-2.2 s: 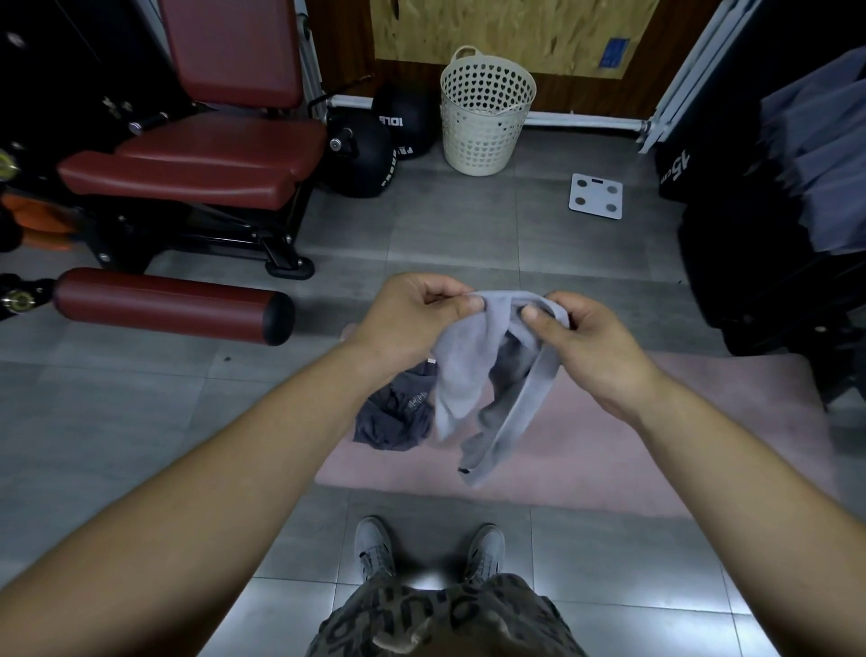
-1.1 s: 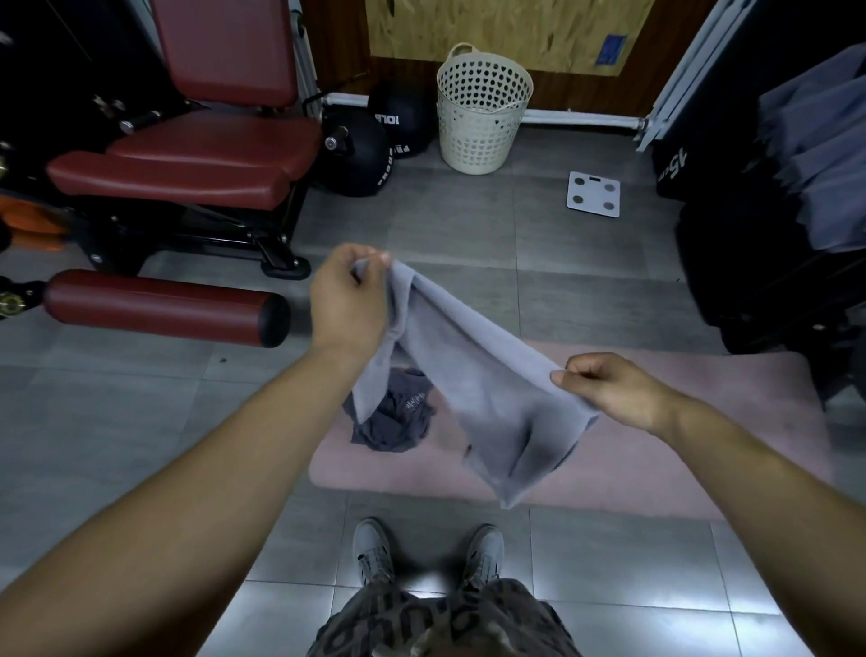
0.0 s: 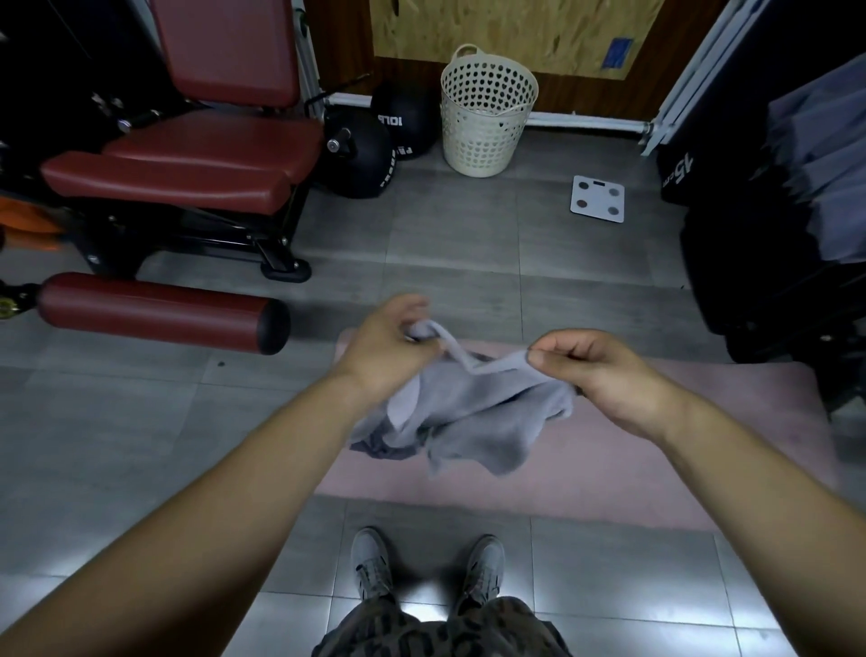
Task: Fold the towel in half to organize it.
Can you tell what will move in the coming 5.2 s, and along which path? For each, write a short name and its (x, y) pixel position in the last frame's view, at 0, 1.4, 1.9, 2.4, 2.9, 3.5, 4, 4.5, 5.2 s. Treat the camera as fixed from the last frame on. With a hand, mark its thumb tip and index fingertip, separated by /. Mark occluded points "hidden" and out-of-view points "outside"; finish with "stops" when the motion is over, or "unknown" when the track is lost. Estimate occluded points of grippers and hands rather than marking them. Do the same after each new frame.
light gray towel: (474, 404) (480, 401) (480, 391) (495, 395) (490, 401) (483, 383) (487, 427) (488, 398) (505, 423)
left hand: (445, 338)/(438, 307) (445, 318)/(442, 325) (489, 326)/(482, 335) (508, 353)/(504, 322) (489, 326)/(482, 340) (451, 315)/(448, 332) (479, 363)/(475, 333) (486, 352)/(494, 345) (501, 351)/(507, 346)
right hand: (529, 357)/(527, 373) (547, 373)/(555, 385) (546, 374)/(552, 377) (539, 345)/(540, 353) (560, 383)/(551, 391) (557, 368)/(545, 357) (524, 391)/(507, 355) (518, 370)/(512, 375) (509, 343)/(519, 355)

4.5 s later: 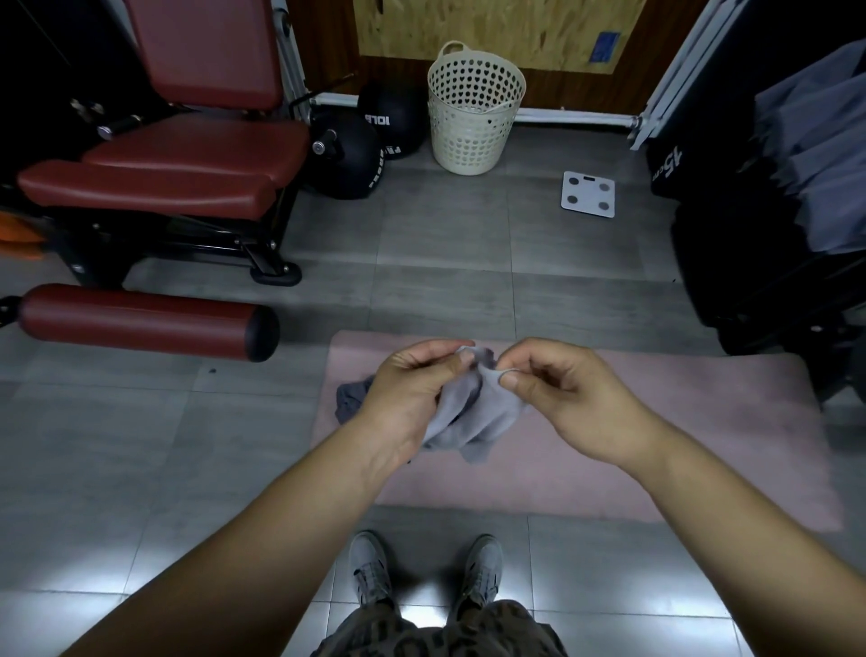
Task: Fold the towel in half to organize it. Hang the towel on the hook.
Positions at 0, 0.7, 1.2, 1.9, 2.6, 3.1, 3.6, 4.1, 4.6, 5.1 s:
light gray towel: (472, 406) (491, 431) (468, 370) (465, 375) (452, 366) (446, 378) (460, 367) (465, 407) (450, 430) (444, 445)
left hand: (470, 359)/(478, 353) (484, 358)/(491, 353) (432, 297)/(439, 290) (318, 295)/(325, 290) (293, 317)/(299, 309) (265, 329)/(270, 320) (276, 334)/(279, 329) (426, 350)/(426, 340) (444, 375)/(456, 364) (456, 395)/(465, 363)
right hand: (502, 377)/(495, 384) (492, 350)/(503, 362) (517, 386)/(532, 400) (622, 386)/(621, 378) (603, 364)/(631, 383) (600, 355)/(619, 353) (623, 322)/(627, 338) (509, 343)/(515, 364) (467, 372)/(471, 376) (480, 373)/(461, 372)

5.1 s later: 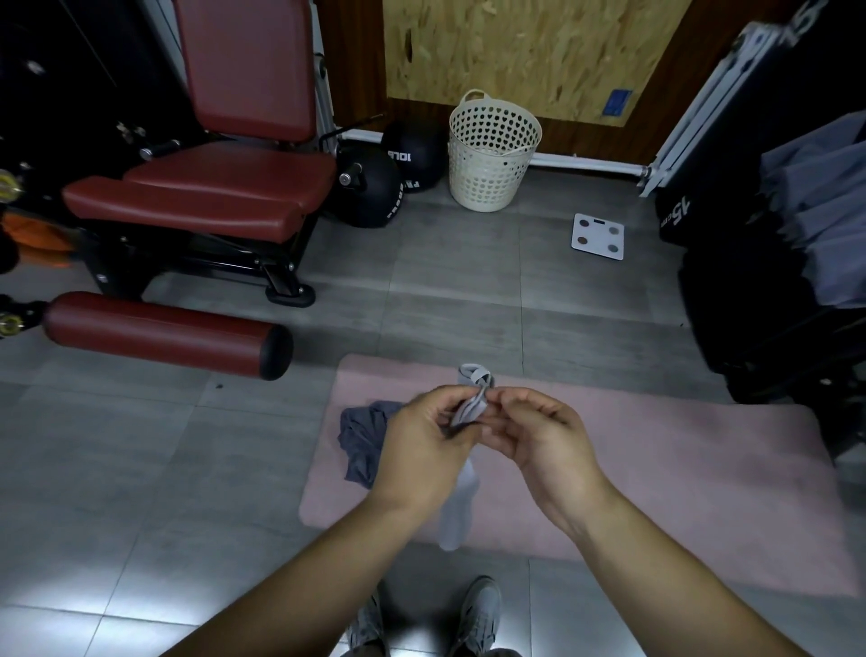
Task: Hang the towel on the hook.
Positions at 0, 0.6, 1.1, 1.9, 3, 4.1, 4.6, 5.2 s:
light gray towel: (463, 474) (455, 399) (462, 381) (495, 426) (455, 430) (464, 433) (477, 479) (466, 444)
left hand: (475, 424)/(487, 393) (423, 338)/(442, 332) (362, 324)/(379, 323) (432, 417)/(432, 393) (341, 318)/(408, 335) (406, 373)/(416, 376) (475, 391)/(475, 398) (446, 362)/(437, 379)
right hand: (500, 404)/(483, 401) (517, 425)/(527, 421) (548, 354)/(548, 351) (529, 367)/(543, 358) (538, 399)/(506, 386) (520, 410)/(510, 381) (488, 446)/(485, 405) (541, 402)/(542, 428)

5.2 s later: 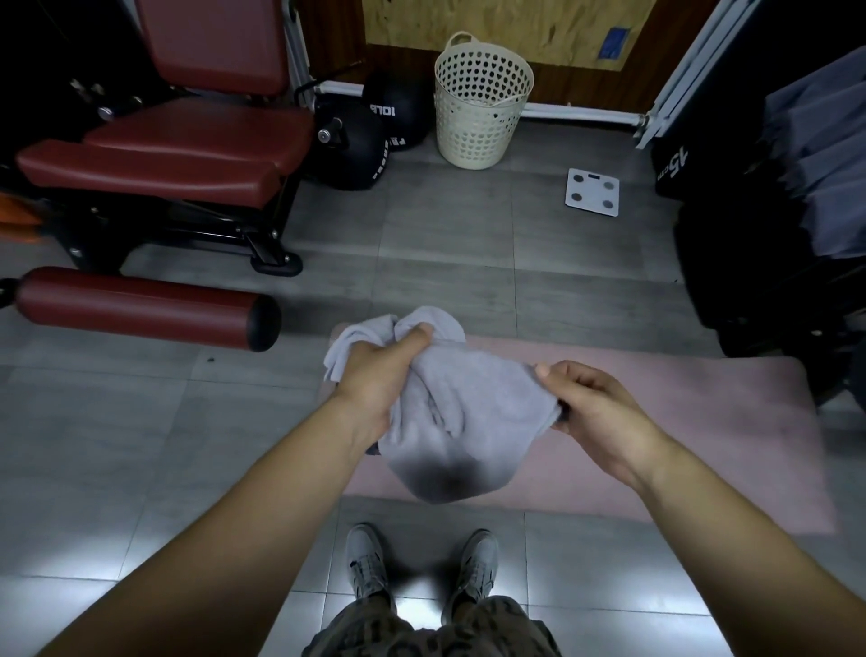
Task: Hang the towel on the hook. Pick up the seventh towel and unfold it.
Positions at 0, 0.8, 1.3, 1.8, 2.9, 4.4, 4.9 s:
light gray towel: (457, 409) (480, 382) (488, 369) (489, 354) (692, 270) outside outside
left hand: (435, 325)/(426, 344) (420, 357)/(425, 356) (429, 376)/(435, 335) (430, 323)/(421, 322) (652, 231)/(633, 232) outside outside
right hand: (534, 364)/(535, 390) (560, 356)/(554, 354) (545, 386)/(550, 349) (560, 349)/(563, 353) (787, 256)/(785, 255) outside outside

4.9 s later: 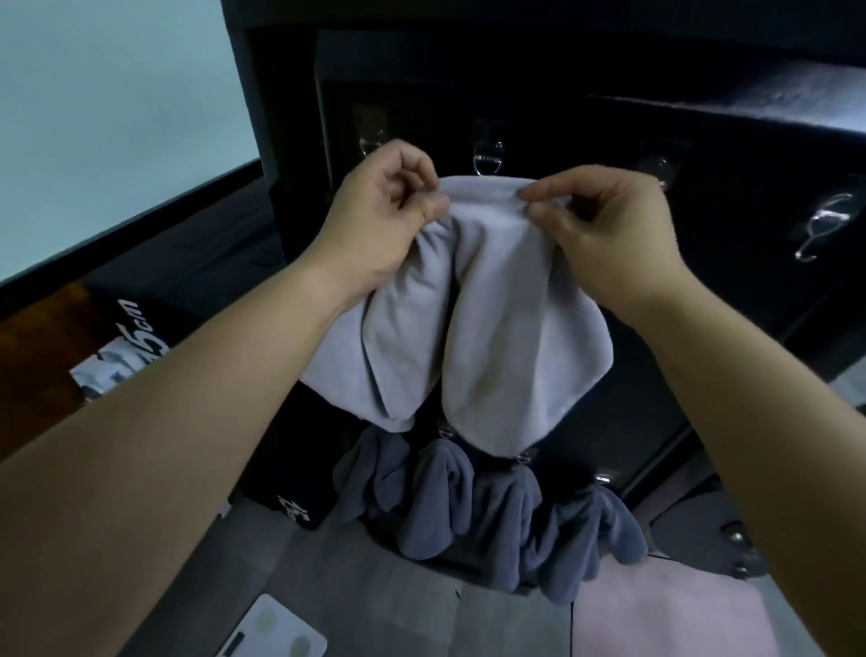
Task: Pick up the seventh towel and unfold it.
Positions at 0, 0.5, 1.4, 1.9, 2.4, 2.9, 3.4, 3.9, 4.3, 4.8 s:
light gray towel: (490, 312) (479, 312) (470, 330) (465, 343) (462, 345) (458, 310) hidden hidden hidden hidden
left hand: (438, 208)/(435, 193) (441, 219)/(463, 191) (460, 228)/(473, 216) (456, 245)/(467, 226) (462, 250)/(472, 229) (582, 374)/(589, 346) outside outside unknown
right hand: (535, 202)/(523, 196) (518, 211)/(514, 211) (486, 248)/(488, 225) (486, 285)/(487, 254) (490, 288)/(484, 277) (613, 456)/(622, 421) outside outside unknown

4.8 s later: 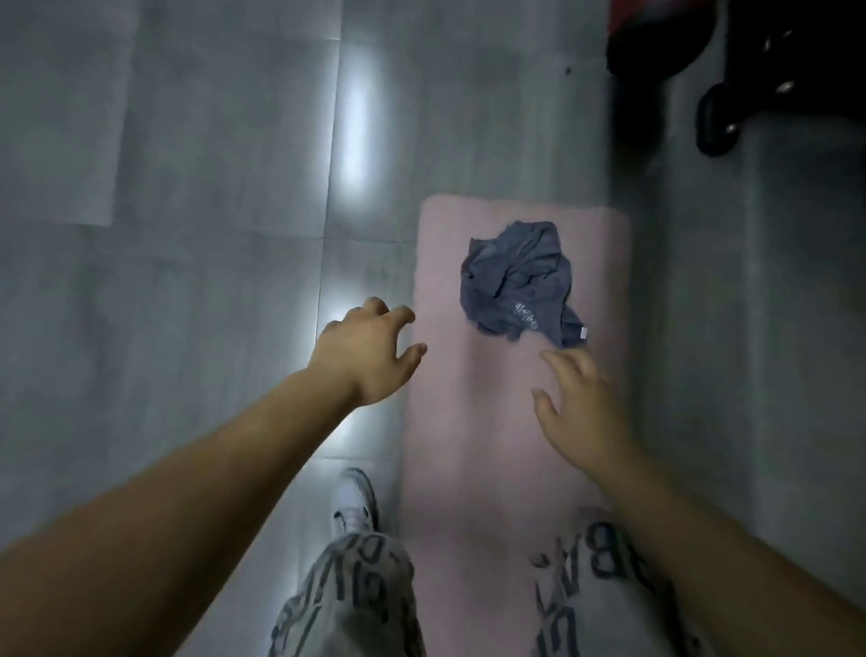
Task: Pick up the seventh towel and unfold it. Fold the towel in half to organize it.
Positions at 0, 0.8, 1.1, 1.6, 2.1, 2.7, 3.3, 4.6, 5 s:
dark gray towel: (520, 282) (520, 282) (518, 270) (516, 275) (543, 316) (756, 425) outside (809, 649) (841, 645)
left hand: (421, 342)/(408, 312) (456, 257)/(460, 243) (496, 246)/(507, 236) (531, 246)/(512, 242) (609, 271)/(592, 264) outside unknown
right hand: (539, 396)/(547, 361) (490, 301)/(510, 293) (498, 268)/(520, 267) (524, 257)/(526, 261) (618, 299)/(617, 281) outside unknown

